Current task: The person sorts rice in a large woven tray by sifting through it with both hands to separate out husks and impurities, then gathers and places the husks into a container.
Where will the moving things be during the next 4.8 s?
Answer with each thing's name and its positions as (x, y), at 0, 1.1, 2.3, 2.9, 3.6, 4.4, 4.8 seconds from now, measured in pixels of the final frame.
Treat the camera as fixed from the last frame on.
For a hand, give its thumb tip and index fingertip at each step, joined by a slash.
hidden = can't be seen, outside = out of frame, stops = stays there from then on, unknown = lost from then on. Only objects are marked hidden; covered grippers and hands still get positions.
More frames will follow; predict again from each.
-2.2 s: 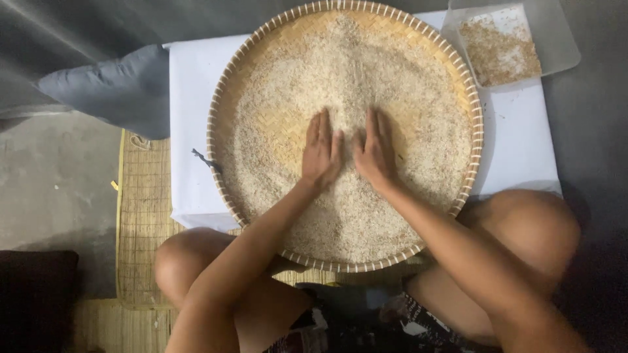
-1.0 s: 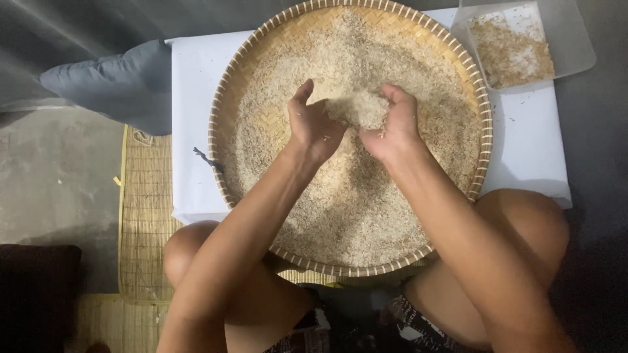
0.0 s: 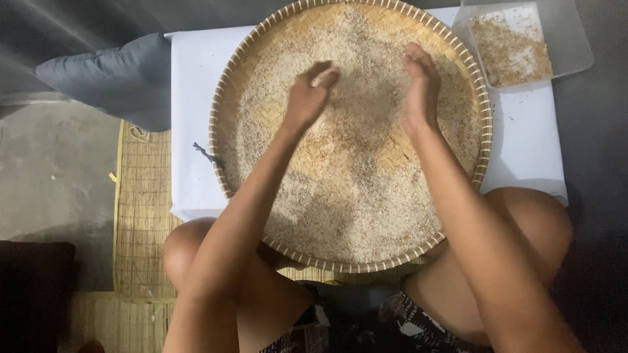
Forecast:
white rice grains: (355, 118) (362, 90) (377, 58) (376, 69) (380, 72) (381, 73) (383, 80)
left hand: (337, 71)/(332, 64) (345, 78)/(346, 74) (360, 52)/(367, 42) (364, 52)/(366, 22) (371, 55)/(372, 24) stops
right hand: (406, 61)/(410, 45) (377, 76)/(379, 68) (392, 48)/(384, 66) (390, 50)/(379, 18) (396, 48)/(382, 21) (397, 46)/(381, 17) (393, 49)/(382, 19)

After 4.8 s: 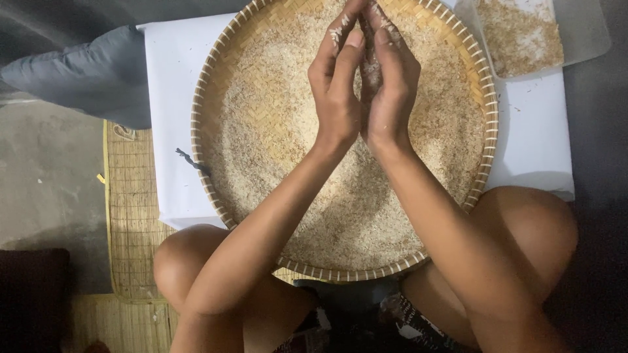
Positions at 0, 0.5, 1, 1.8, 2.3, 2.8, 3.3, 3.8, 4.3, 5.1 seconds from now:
white rice grains: (370, 76) (331, 140) stops
left hand: (355, 47)/(356, 10) (331, 97)/(336, 96) (269, 121)/(291, 95) (274, 137)/(277, 120) (279, 130)/(284, 115) (271, 120)/(276, 111) (278, 119)/(278, 117) (258, 96)/(258, 91) (274, 108)/(274, 104) (259, 91)/(269, 87)
right hand: (379, 43)/(366, 4) (370, 66)/(367, 64) (412, 108)/(384, 100) (402, 102)/(392, 93) (397, 108)/(395, 105) (401, 86)/(390, 85) (399, 105)/(391, 99) (386, 113)/(383, 109) (400, 96)/(388, 92) (388, 107)/(385, 99)

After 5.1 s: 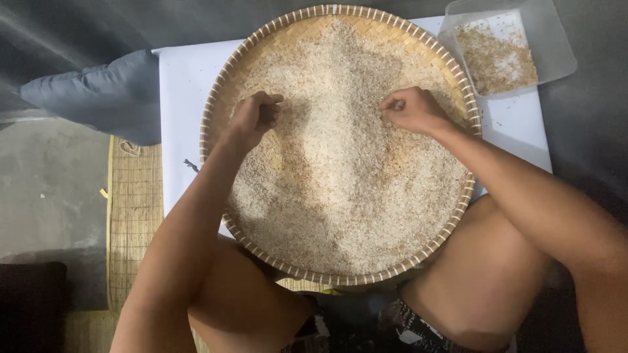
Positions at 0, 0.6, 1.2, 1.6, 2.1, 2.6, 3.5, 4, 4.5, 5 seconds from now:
left hand: (272, 100)/(280, 99) (275, 132)/(274, 130) (279, 124)/(285, 127) (297, 160)/(294, 153) (293, 160)/(293, 160) (278, 123)/(286, 124) (304, 167)/(303, 164) (275, 121)/(279, 127) (266, 114)/(266, 118) (286, 137)/(287, 131)
right hand: (385, 116)/(382, 110) (398, 102)/(390, 98) (393, 104)/(383, 105) (395, 106)/(387, 105) (393, 119)/(388, 115) (386, 123)/(383, 121) (398, 102)/(392, 97) (381, 111)/(378, 102) (391, 88)/(393, 91) (399, 95)/(393, 90)

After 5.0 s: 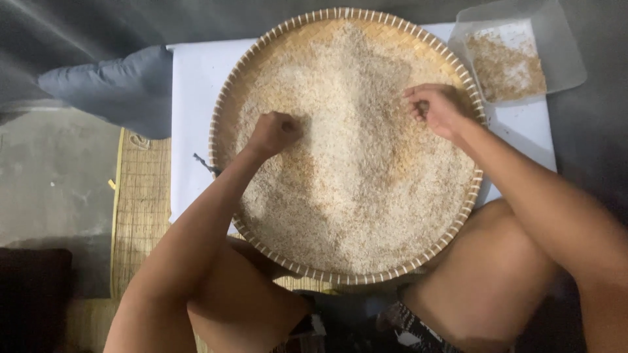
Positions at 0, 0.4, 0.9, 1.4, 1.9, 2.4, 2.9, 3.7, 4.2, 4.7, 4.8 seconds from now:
left hand: (297, 135)/(297, 130) (286, 133)/(295, 130) (307, 164)/(304, 157) (287, 143)/(298, 134) (297, 144)/(304, 136) (310, 167)/(311, 160) (294, 128)/(303, 130) (309, 164)/(311, 159) (297, 134)/(306, 129) (290, 157)/(291, 145) (290, 156)/(290, 154)
right hand: (413, 98)/(406, 93) (414, 109)/(408, 106) (412, 119)/(406, 116) (394, 150)/(396, 143) (406, 140)/(404, 141) (407, 136)/(405, 136) (393, 159)/(393, 152) (411, 145)/(407, 139) (394, 152)/(393, 145) (413, 137)/(407, 128) (412, 136)/(407, 129)

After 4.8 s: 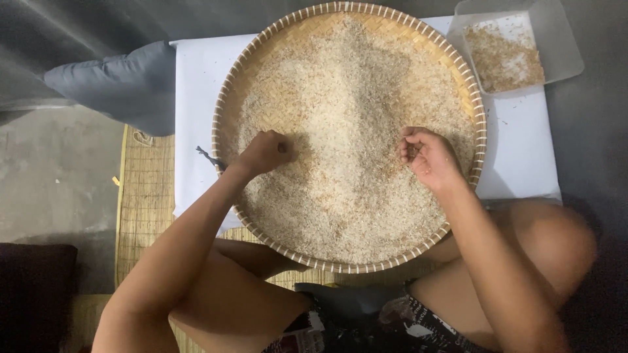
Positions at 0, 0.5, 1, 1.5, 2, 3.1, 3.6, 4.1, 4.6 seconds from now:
left hand: (288, 157)/(288, 155) (298, 148)/(301, 150) (311, 143)/(312, 144) (305, 171)/(307, 165) (297, 142)/(303, 140) (290, 137)/(295, 131) (298, 150)/(298, 148) (302, 145)/(309, 148) (297, 129)/(304, 124)
right hand: (410, 137)/(406, 130) (416, 145)/(411, 138) (411, 147)/(403, 141) (408, 160)/(397, 150) (398, 168)/(394, 159) (394, 165)/(391, 157) (418, 145)/(417, 139) (406, 152)/(403, 149) (395, 154)/(396, 150)

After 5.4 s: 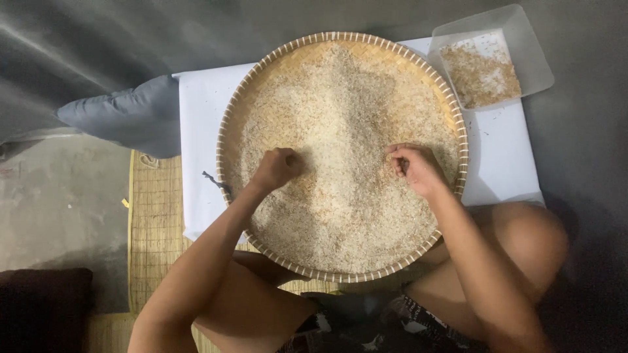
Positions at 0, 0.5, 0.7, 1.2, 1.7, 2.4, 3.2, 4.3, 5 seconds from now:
left hand: (299, 169)/(299, 164) (293, 146)/(298, 146) (293, 146)/(299, 143) (290, 146)/(297, 142) (288, 149)/(291, 149) (292, 179)/(291, 178) (308, 175)/(308, 170) (306, 180)/(306, 175) (302, 184)/(299, 177)
right hand: (395, 153)/(389, 149) (382, 165)/(382, 158) (382, 163)/(380, 160) (401, 148)/(397, 145) (386, 161)/(388, 155) (405, 150)/(399, 144) (398, 155)/(394, 152) (381, 180)/(375, 176) (380, 172)/(374, 168)

